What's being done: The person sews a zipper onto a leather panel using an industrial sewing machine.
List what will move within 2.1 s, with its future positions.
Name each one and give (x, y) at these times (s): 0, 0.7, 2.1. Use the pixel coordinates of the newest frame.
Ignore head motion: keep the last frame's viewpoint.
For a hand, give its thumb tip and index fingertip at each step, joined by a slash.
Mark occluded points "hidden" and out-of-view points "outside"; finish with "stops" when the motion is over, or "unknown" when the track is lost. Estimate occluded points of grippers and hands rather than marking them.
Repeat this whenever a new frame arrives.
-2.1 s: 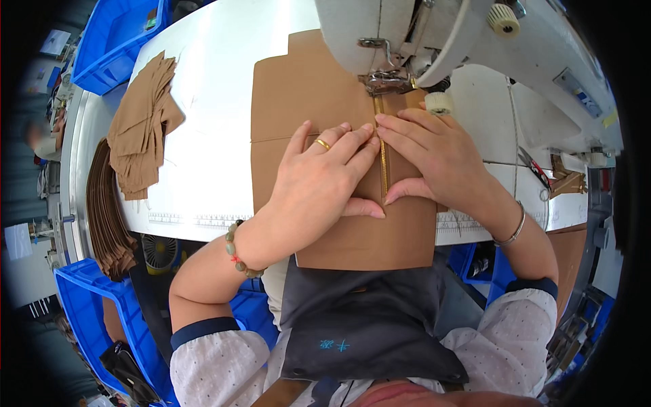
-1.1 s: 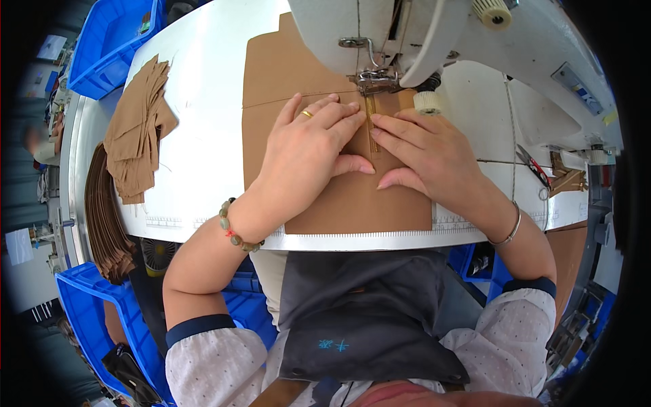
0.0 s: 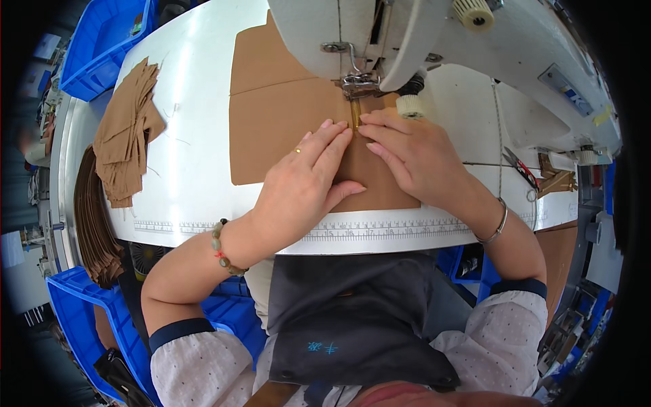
brown leather panel with gold zipper: (321, 94) (319, 87) (313, 70)
left hand: (359, 186)/(346, 133) (356, 179)/(351, 128) (353, 149)/(351, 107)
right hand: (372, 152)/(366, 132) (369, 157)/(362, 125) (368, 146)/(362, 111)

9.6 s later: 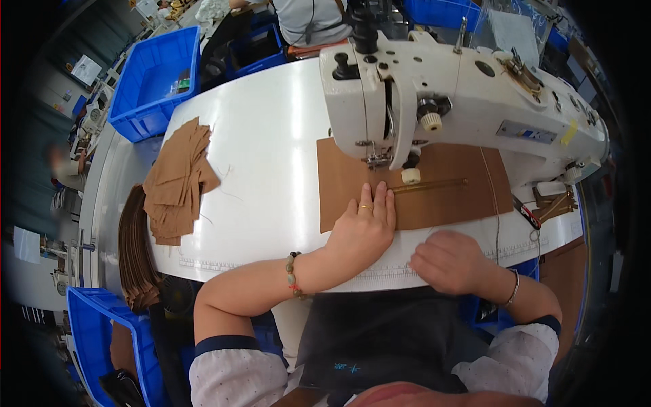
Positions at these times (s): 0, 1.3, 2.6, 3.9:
brown leather panel with gold zipper: (419, 178) (415, 165) (401, 168) (405, 169)
left hand: (373, 221)/(386, 193) (360, 133)/(366, 122) (362, 211)/(369, 189) (367, 216)/(368, 190)
right hand: (420, 269)/(414, 260) (400, 196)/(392, 180) (395, 195)/(389, 183) (392, 201)/(391, 170)

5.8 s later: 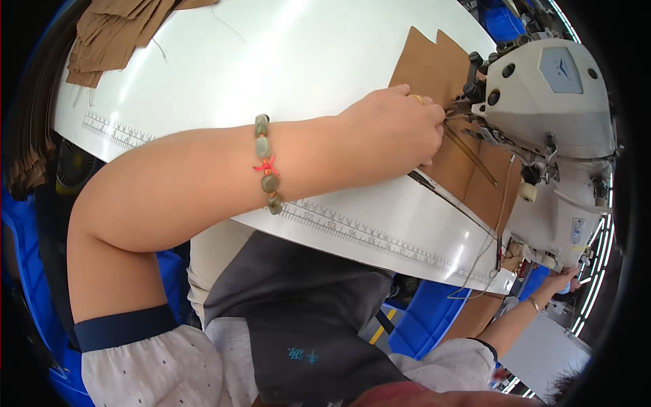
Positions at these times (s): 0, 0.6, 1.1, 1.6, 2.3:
brown leather panel with gold zipper: (466, 137) (468, 138) (470, 140) (476, 158) (474, 150)
left hand: (421, 157)/(433, 130) (421, 159)/(427, 130) (419, 156)/(433, 129) (418, 163)/(438, 135) (404, 157)/(417, 126)

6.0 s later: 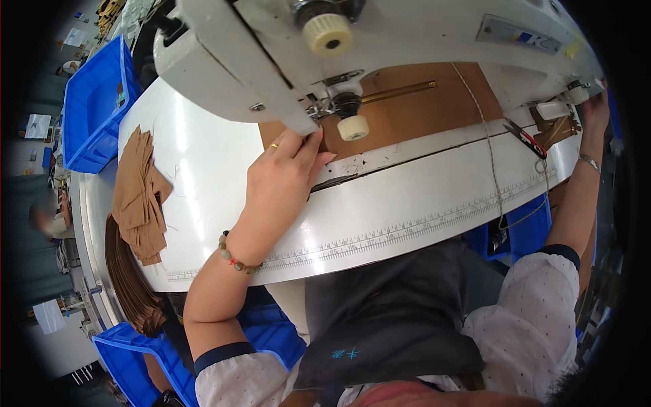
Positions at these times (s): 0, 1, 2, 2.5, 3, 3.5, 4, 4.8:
brown leather panel with gold zipper: (384, 90) (380, 190) (384, 189) (382, 192) (383, 188) (381, 182) (378, 174) (379, 183)
left hand: (325, 157)/(315, 135) (340, 223)/(346, 191) (347, 200)/(326, 144) (346, 200)/(326, 143) (349, 199)/(328, 142) (348, 196)/(327, 139) (275, 227)/(277, 189) (350, 257)/(351, 250)

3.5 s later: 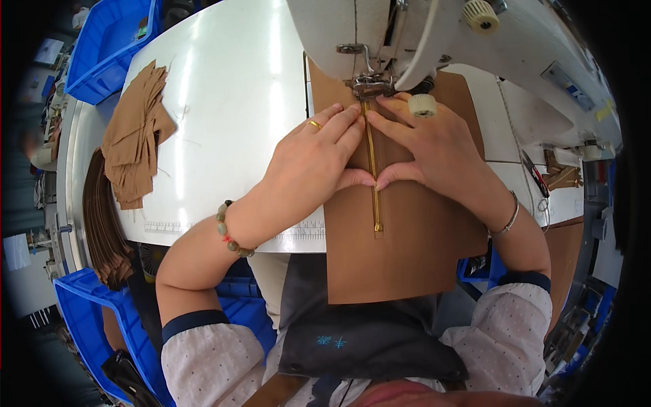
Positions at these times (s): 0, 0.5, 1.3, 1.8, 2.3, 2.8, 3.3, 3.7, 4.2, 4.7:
brown leather panel with gold zipper: (402, 173) (401, 164) (408, 171) (407, 168) (410, 167) (420, 158) (441, 147) (449, 142) (420, 160) (406, 171)
left hand: (364, 179)/(360, 117) (290, 189)/(295, 153) (355, 240)/(359, 233) (356, 244)/(366, 235) (354, 248)/(368, 237) (380, 236)/(371, 233) (382, 237)/(372, 236) (382, 237)/(372, 238) (375, 244)/(369, 235) (345, 270)/(354, 249)
right hand: (380, 182)/(373, 114) (377, 283)/(361, 235) (420, 264)/(392, 237) (422, 267)/(395, 235) unknown

